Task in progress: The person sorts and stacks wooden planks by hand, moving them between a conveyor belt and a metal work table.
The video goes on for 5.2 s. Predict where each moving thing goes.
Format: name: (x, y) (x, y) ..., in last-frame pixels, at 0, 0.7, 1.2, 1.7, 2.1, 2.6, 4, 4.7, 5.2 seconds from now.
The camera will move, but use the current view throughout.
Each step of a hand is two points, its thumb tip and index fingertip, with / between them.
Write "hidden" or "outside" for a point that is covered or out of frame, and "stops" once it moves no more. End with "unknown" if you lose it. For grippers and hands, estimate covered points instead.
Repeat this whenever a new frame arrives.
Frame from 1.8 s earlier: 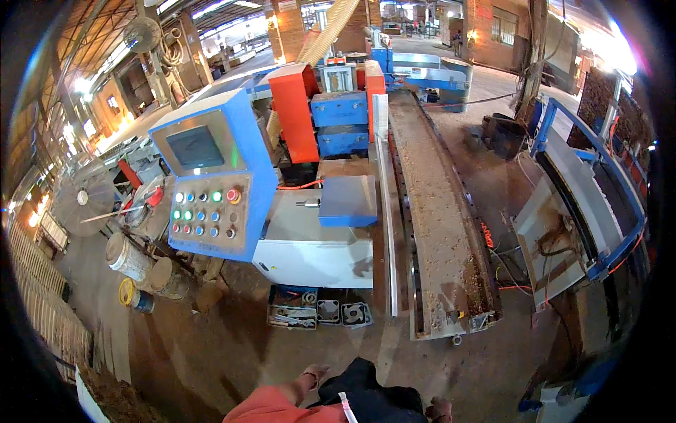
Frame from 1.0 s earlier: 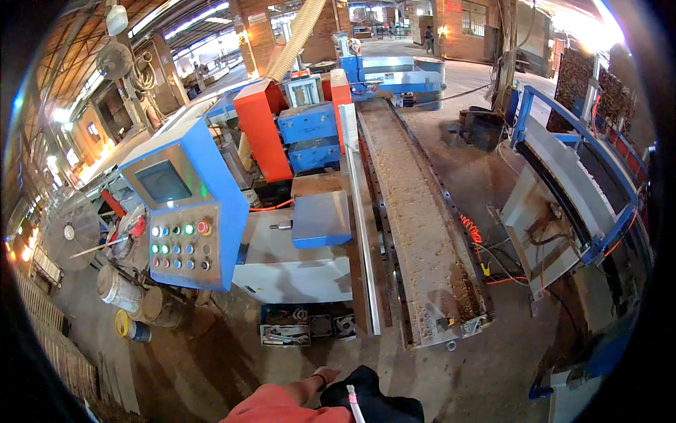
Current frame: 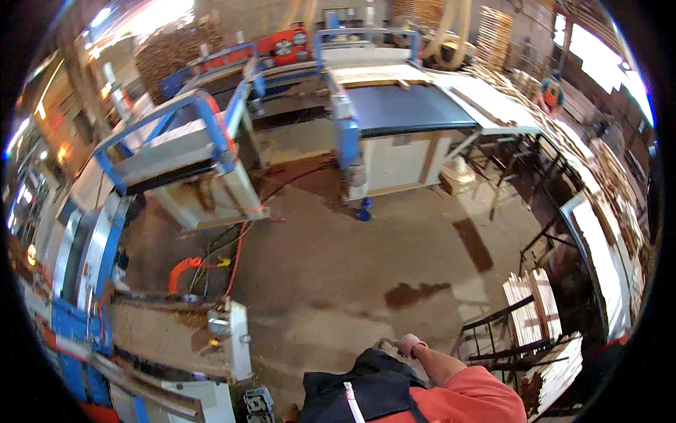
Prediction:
left hand: (299, 397)/(297, 398) (365, 307)/(361, 312) (423, 223)/(422, 226) (486, 146)/(482, 147) (484, 123)/(473, 119) (481, 114)/(469, 107) stops
right hand: (393, 347)/(396, 351) (448, 314)/(449, 315) (494, 269)/(493, 273) (513, 198)/(514, 197) (508, 115)/(510, 114) (493, 111)/(494, 116) (485, 106)/(488, 113) stops

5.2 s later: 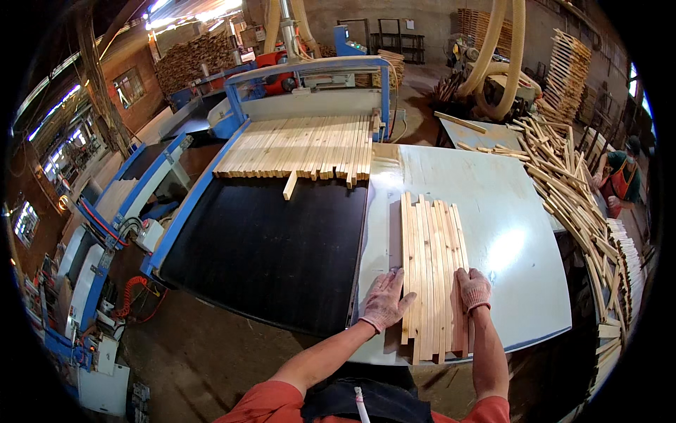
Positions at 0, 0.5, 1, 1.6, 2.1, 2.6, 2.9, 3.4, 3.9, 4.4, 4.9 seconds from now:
narrow bundle of wooden planks: (434, 275) (433, 273) (432, 272) (432, 273) (430, 277) (431, 273) (412, 269) (253, 243) (189, 222) (208, 217) hidden
left hand: (413, 295)/(399, 271) (411, 294)/(399, 270) (415, 292)/(403, 269) (417, 291)/(403, 267) (418, 292)/(402, 266) (420, 291)/(403, 264) (414, 289)/(395, 260) (273, 261)/(264, 239) (205, 243)/(196, 230) (220, 234)/(215, 222) (396, 406)/(405, 405)
right hand: (461, 270)/(467, 280) (461, 270)/(468, 277) (465, 269)/(471, 276) (468, 267)/(474, 277) (467, 268)/(471, 269) (466, 265)/(475, 264) (449, 266)/(460, 278) (304, 254)/(318, 261) (203, 240)/(213, 234) (245, 317)/(248, 310) outside

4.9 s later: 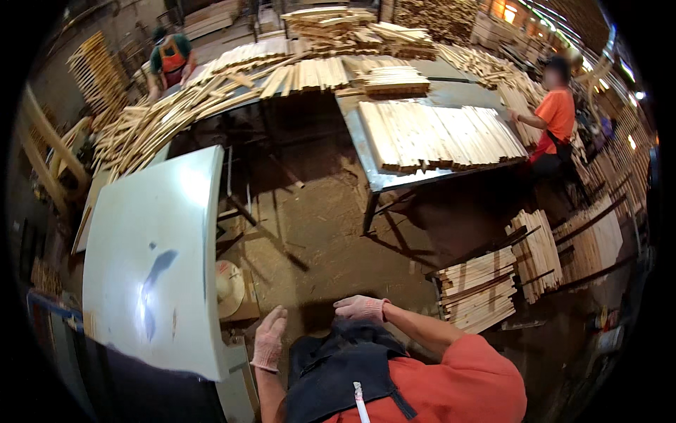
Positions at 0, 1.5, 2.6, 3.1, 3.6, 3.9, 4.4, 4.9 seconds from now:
wide bundle of wooden planks: (404, 135) (404, 135) (386, 162) (388, 167) (353, 137) (277, 135) (162, 249) (128, 300)
left hand: (282, 322)/(283, 311) (356, 152)/(345, 160) (356, 177)/(353, 181) (356, 182)/(354, 185) (332, 168)/(326, 171) (273, 182)/(262, 182) (179, 296)/(188, 300) (144, 337)/(154, 363)
right hand: (343, 318)/(334, 312) (436, 166)/(448, 173) (424, 190)/(431, 198) (424, 195)/(422, 203) (400, 155)/(398, 161) (330, 121)/(329, 128) (195, 199)/(195, 200) (155, 247)/(155, 245)

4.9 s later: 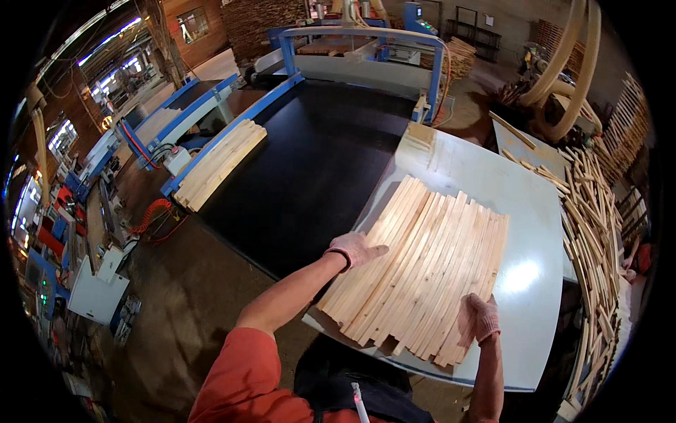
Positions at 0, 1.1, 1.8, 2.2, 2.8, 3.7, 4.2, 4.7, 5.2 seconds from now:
wide bundle of wooden planks: (423, 270) (257, 169) (320, 205) hidden hidden hidden hidden hidden hidden
left hand: (387, 249)/(361, 233) (243, 178)/(231, 165) (406, 278)/(418, 275) (464, 398)/(466, 397) (510, 419)/(512, 416) outside/(548, 416) outside/(540, 421) (557, 413)/(566, 404) (566, 401)/(570, 397)
right hand: (473, 295)/(477, 288) (290, 199)/(325, 198) (387, 361)/(396, 342) outside/(430, 419) outside unknown

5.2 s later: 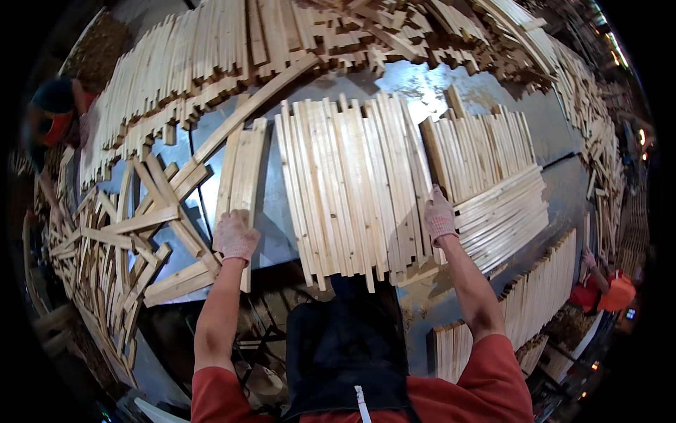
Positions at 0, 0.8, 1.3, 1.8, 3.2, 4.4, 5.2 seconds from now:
uneven bundle of knotty wooden planks: (354, 190) (349, 186) (351, 186) (349, 187) (321, 196) (326, 204) (289, 227)
small bunch of wooden planks: (240, 196) (234, 201) (245, 207) (257, 209) hidden hidden hidden
left hand: (250, 227)/(239, 218) (244, 228)/(220, 207) (251, 215)/(233, 208) (268, 222)/(252, 221) (259, 223)/(242, 207) (269, 237)/(266, 223) (251, 285)/(240, 260)
right hand: (428, 204)/(433, 189) (419, 192)/(430, 187) (422, 192)/(433, 187) (418, 191)/(429, 185) (389, 194)/(398, 195) (388, 205)/(392, 199) (380, 213)/(378, 209)

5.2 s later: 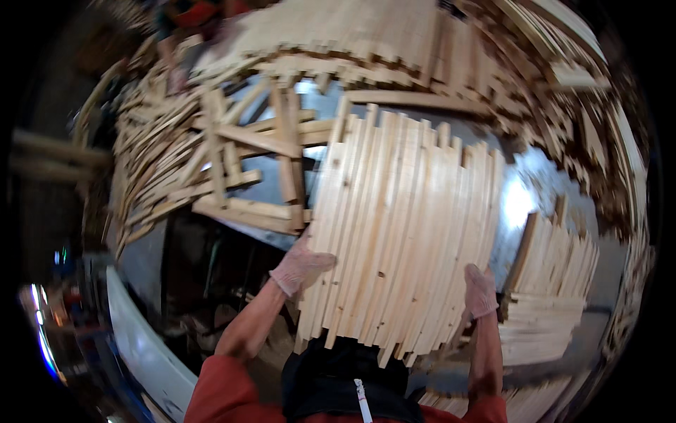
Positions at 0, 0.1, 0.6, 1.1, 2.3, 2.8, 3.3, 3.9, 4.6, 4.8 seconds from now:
uneven bundle of knotty wooden planks: (401, 233) (380, 234) (195, 313) (170, 395) (149, 401) (152, 409) (152, 409) (151, 415) (155, 414) (154, 407)
left hand: (335, 259)/(333, 232) (314, 268)/(311, 238) (191, 366)/(171, 335) (181, 421)/(177, 411) (152, 412)/(151, 413) (154, 418)/(149, 414) (158, 417)/(152, 411) (158, 420)/(152, 414) outside outside
right hand: (467, 266)/(466, 262) (462, 262)/(461, 253) (275, 301)/(279, 267) (163, 371)/(165, 364) (144, 389)/(142, 381) (149, 400)/(146, 387) (147, 407)/(139, 397) (146, 399)/(139, 391) (151, 412)/(148, 404) (150, 407)/(149, 402)

